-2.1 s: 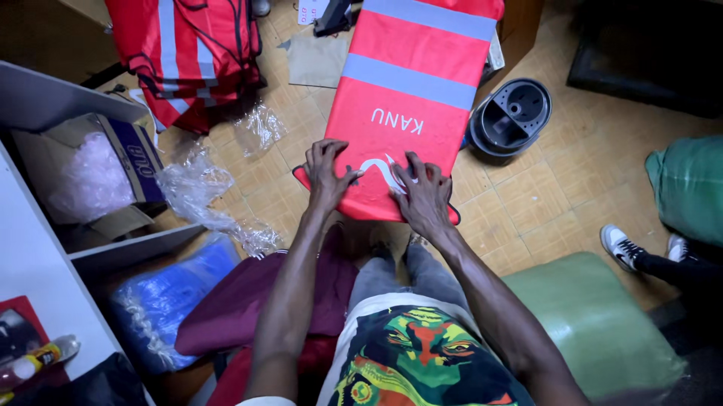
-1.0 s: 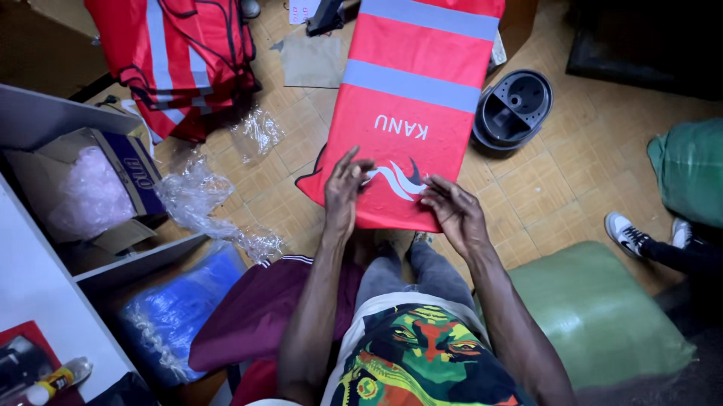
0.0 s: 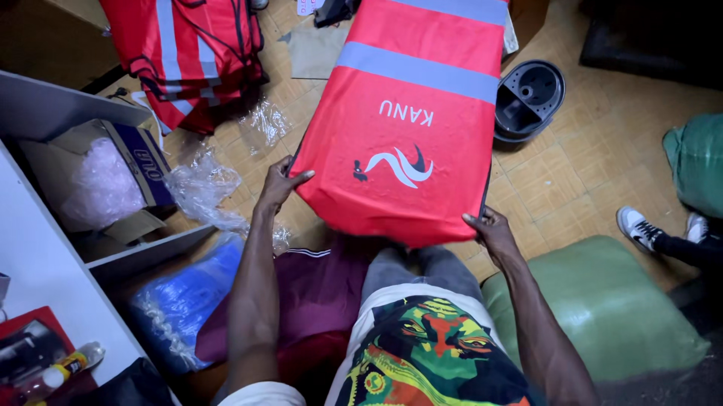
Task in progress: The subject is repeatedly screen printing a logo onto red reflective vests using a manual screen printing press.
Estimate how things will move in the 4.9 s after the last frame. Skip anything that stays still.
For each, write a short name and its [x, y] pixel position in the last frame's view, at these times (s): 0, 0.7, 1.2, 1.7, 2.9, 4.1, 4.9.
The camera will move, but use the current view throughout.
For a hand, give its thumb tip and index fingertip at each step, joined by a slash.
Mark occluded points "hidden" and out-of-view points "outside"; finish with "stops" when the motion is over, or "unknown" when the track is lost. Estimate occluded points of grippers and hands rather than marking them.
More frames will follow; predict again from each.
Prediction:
red KANU reflective vest: [409, 113] [406, 123] [409, 119] [346, 61] hidden hidden hidden
red KANU reflective vest: hidden hidden hidden hidden [515, 106] [405, 86] [406, 84]
black office chair draped with maroon garment: [288, 310] [288, 310] [288, 310] [288, 310] [288, 310] [247, 289] [213, 300]
left hand: [323, 175]/[310, 167] [285, 213]/[281, 206] [286, 205]/[283, 200] [244, 161]/[225, 160] [386, 186]/[398, 190] [268, 251]/[259, 258] [335, 136]/[336, 127]
right hand: [462, 215]/[465, 210] [462, 264]/[463, 259] [467, 257]/[467, 254] [479, 204]/[475, 196] [483, 199]/[476, 196] [419, 186]/[419, 179] [411, 168]/[410, 153]

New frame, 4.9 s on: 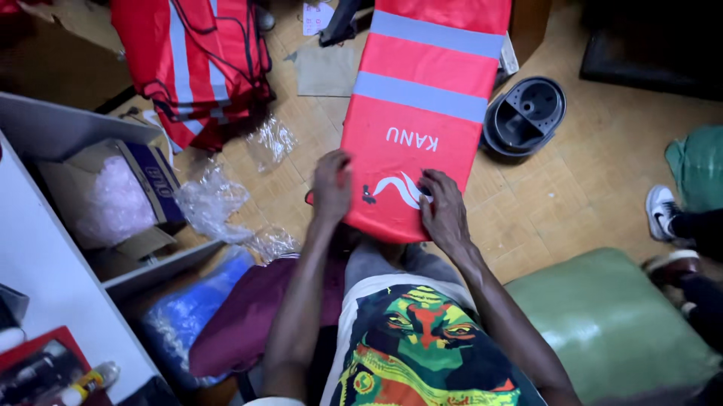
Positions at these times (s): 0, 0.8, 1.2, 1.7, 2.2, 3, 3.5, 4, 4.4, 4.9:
red KANU reflective vest: [418, 118] [414, 117] [412, 114] [409, 114] [384, 114] [353, 199] stops
black office chair draped with maroon garment: [249, 327] [249, 327] [249, 327] [249, 327] [249, 327] [249, 327] outside outside outside [312, 397]
left hand: [349, 165]/[350, 156] [374, 155]/[377, 136] [374, 151]/[376, 132] [372, 146]/[372, 129] [324, 171]/[314, 153] [284, 331]/[252, 354] [279, 337]/[252, 384] [308, 371]/outside [315, 397]/outside [286, 368]/[250, 386]
right hand: [422, 196]/[421, 181] [419, 190]/[425, 169] [419, 190]/[424, 167] [418, 186]/[421, 163] [346, 182]/[336, 166] [255, 340]/[251, 331] [251, 392]/[234, 370] outside outside [276, 379]/[260, 376]

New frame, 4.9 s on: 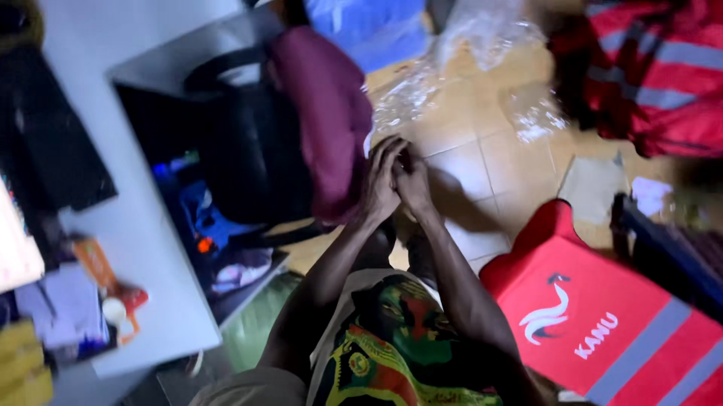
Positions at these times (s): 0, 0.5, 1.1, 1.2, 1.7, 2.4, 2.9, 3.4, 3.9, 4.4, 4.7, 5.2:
red KANU reflective vest: [610, 338] [610, 338] [662, 361] [669, 360] [707, 399] outside outside outside outside hidden hidden hidden
left hand: [406, 178]/[408, 143] [577, 263]/[609, 260] [619, 292]/[637, 299] [623, 293]/[641, 299] [623, 299]/[628, 301] [646, 279]/[659, 283] [571, 293]/[589, 305] [556, 303]/[558, 311] [546, 311]/[556, 324] [522, 316]/[555, 341] [507, 309]/[544, 335] [499, 328]/[541, 357]
right hand: [390, 159]/[393, 136] [582, 270]/[592, 259] [593, 353]/[612, 357] [568, 334]/[594, 353] [551, 318]/[579, 351] [576, 282]/[606, 299] [536, 313]/[551, 316] [529, 313]/[539, 313] [534, 323]/[552, 339] [533, 330]/[551, 362] [523, 344]/[537, 365] [516, 340]/[541, 362]

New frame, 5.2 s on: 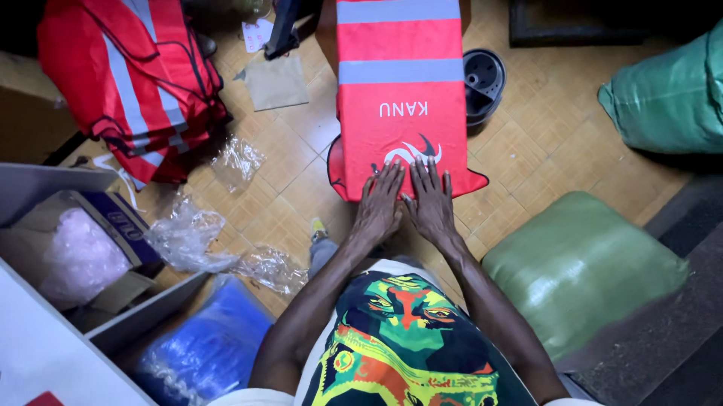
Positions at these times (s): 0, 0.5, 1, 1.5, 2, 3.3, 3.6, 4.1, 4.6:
red KANU reflective vest: [402, 92] [393, 100] [396, 102] [399, 124] [402, 128] [404, 96] stops
left hand: [399, 210]/[404, 171] [345, 190]/[347, 177] [330, 179]/[325, 172] [333, 231]/[324, 227] [319, 237]/[309, 229] [408, 157]/[394, 127] [413, 141]/[399, 116] [426, 146]/[416, 116] [396, 155]/[391, 130]
right hand: [401, 195]/[410, 166] [429, 199]/[427, 173] [474, 176]/[479, 176] [471, 227]/[475, 215] [492, 227]/[503, 208] [424, 176]/[441, 146] [422, 177]/[441, 147] [418, 180]/[440, 148] [414, 171]/[424, 144]

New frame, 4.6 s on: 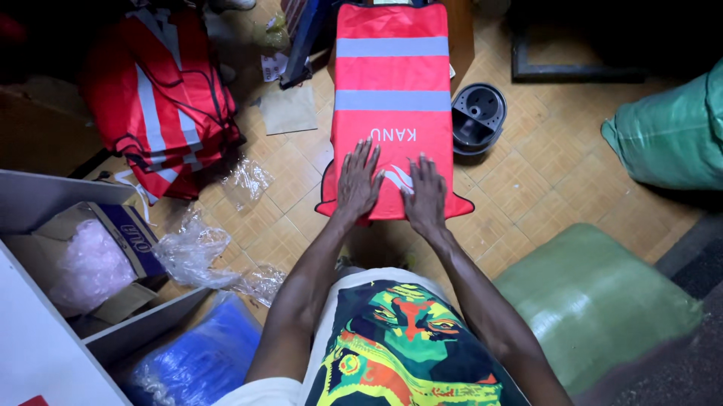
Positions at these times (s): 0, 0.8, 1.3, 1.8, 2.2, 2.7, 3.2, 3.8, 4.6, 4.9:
red KANU reflective vest: [393, 115] [392, 113] [388, 116] [383, 131] [384, 135] [382, 132] [383, 114] [381, 113] [380, 127] [378, 134]
left hand: [383, 171]/[379, 147] [381, 143]/[380, 119] [361, 134]/[357, 113] [315, 235]/[310, 223] [310, 263]/[301, 231] [310, 258]/[310, 236] [302, 198]/[296, 186] [332, 71]/[328, 70] [330, 49]/[326, 51] [318, 72]/[316, 71]
right hand: [402, 187]/[411, 162] [382, 144]/[387, 120] [434, 144]/[449, 124] [448, 238]/[455, 221] [468, 257]/[470, 236] [458, 252]/[459, 241] [458, 200]/[458, 189] [419, 61]/[417, 71] [432, 49]/[433, 59] [435, 51]/[435, 59]

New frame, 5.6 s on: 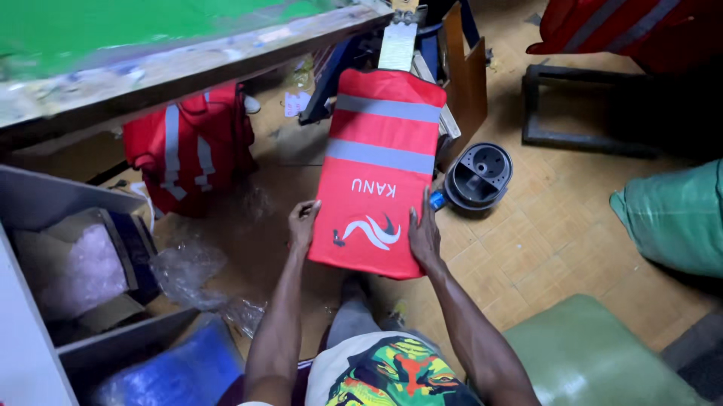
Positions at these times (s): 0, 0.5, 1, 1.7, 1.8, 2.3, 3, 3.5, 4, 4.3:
red KANU reflective vest: [377, 171] [377, 179] [383, 193] [374, 197] [373, 197] [369, 194] [370, 201] [366, 213] stops
left hand: [320, 203]/[316, 201] [313, 219]/[315, 207] [345, 233]/[338, 211] [360, 237]/[341, 210] [359, 237]/[340, 211] [333, 242]/[320, 215] [300, 279]/[297, 267] [288, 297]/[282, 286] [282, 299]/[281, 300] [283, 301]/[288, 297]
right hand: [415, 209]/[428, 186] [415, 246]/[422, 222] [418, 247]/[428, 223] [385, 237]/[403, 218] [386, 237]/[403, 217] [404, 254]/[420, 231] [427, 295]/[443, 275] [436, 318]/[451, 303] [438, 321]/[438, 323] [439, 322]/[439, 321]

